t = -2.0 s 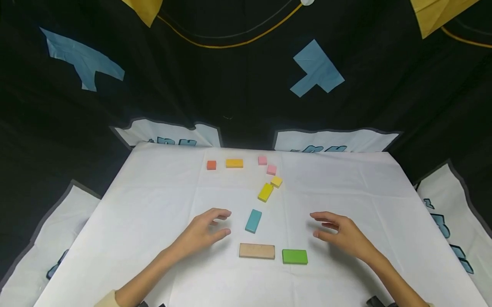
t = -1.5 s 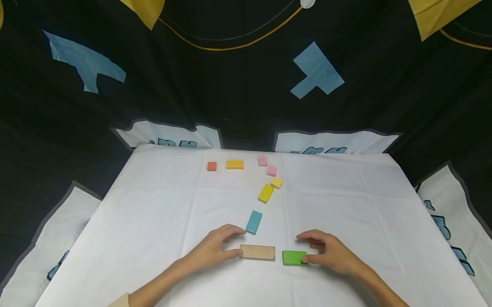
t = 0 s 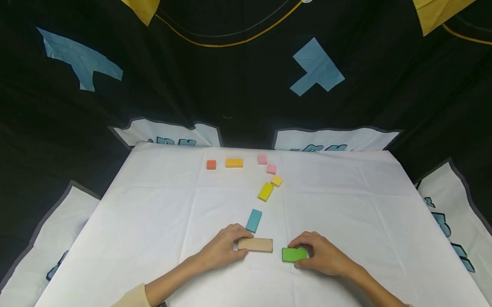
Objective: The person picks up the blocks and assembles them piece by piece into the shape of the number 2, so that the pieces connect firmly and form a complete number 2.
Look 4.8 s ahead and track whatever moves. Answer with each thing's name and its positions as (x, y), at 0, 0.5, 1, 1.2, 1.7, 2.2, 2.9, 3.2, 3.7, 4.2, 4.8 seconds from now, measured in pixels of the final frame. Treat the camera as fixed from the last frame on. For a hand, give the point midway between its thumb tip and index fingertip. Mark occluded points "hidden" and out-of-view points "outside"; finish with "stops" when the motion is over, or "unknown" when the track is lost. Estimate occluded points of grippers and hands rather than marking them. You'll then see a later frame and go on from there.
green rectangular block: (294, 255) (291, 248) (285, 244) stops
left hand: (244, 243) (245, 243) (244, 243) (244, 243) (244, 243) (244, 243) (245, 243) (245, 243) (244, 238) (245, 220) (249, 217)
right hand: (284, 255) (280, 249) (274, 244) (274, 244) (271, 245) (270, 245) (266, 245) stops

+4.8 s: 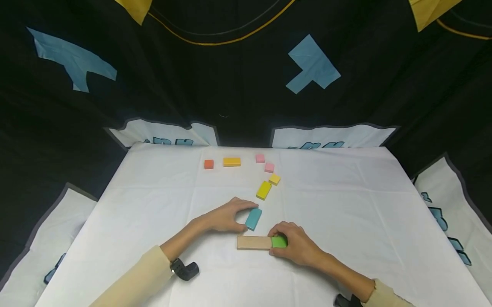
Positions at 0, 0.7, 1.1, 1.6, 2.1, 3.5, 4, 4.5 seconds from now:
left hand: (247, 216) (245, 222) (243, 223) (243, 222) (244, 221) (243, 237) stops
right hand: (262, 244) (263, 244) (262, 244) (262, 244) (262, 244) (263, 245) (262, 245) (267, 223)

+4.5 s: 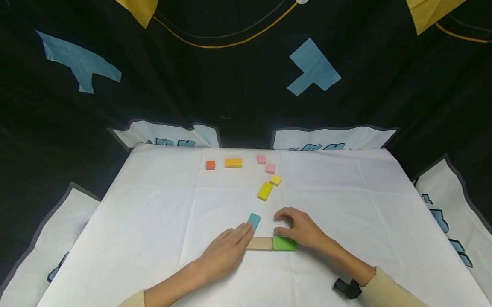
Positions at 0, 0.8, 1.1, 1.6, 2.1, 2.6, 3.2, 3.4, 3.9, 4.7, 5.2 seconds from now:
yellow rectangular block: (265, 191) (265, 191) (265, 191) (264, 191) (264, 192) (262, 200) (261, 203) stops
right hand: (268, 224) (267, 194) (265, 191) (262, 190) (260, 192) (258, 200) (257, 204) stops

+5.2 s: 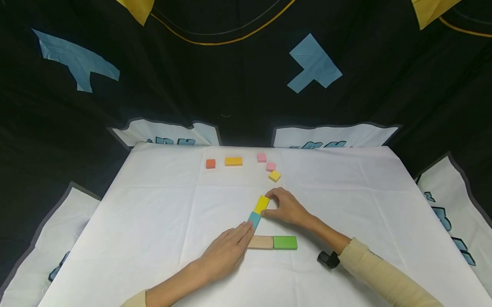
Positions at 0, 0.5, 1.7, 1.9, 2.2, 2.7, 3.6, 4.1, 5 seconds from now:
small yellow square block: (274, 176) (274, 176) (274, 176) (275, 176) (275, 175) (273, 178) (267, 189) stops
right hand: (257, 205) (258, 204) (272, 179) (271, 177) (270, 177) (269, 179) (262, 190) stops

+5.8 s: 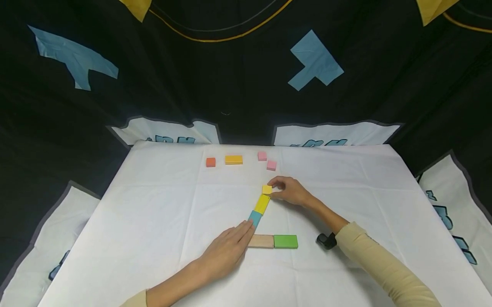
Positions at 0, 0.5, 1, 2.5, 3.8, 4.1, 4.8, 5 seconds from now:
small pink square block: (271, 165) (271, 165) (271, 165) (271, 166) (266, 177) stops

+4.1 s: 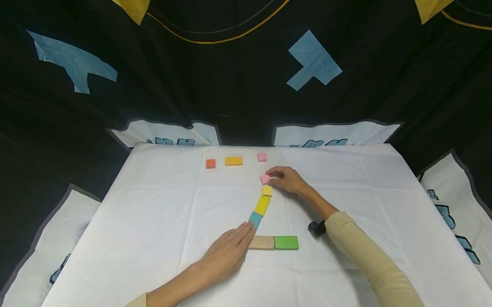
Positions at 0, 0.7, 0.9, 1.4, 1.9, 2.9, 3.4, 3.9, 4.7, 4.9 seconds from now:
right hand: (261, 177) (260, 178) (260, 178) (260, 179) (260, 179) (260, 178) (262, 169) (264, 160) (258, 156) (258, 156)

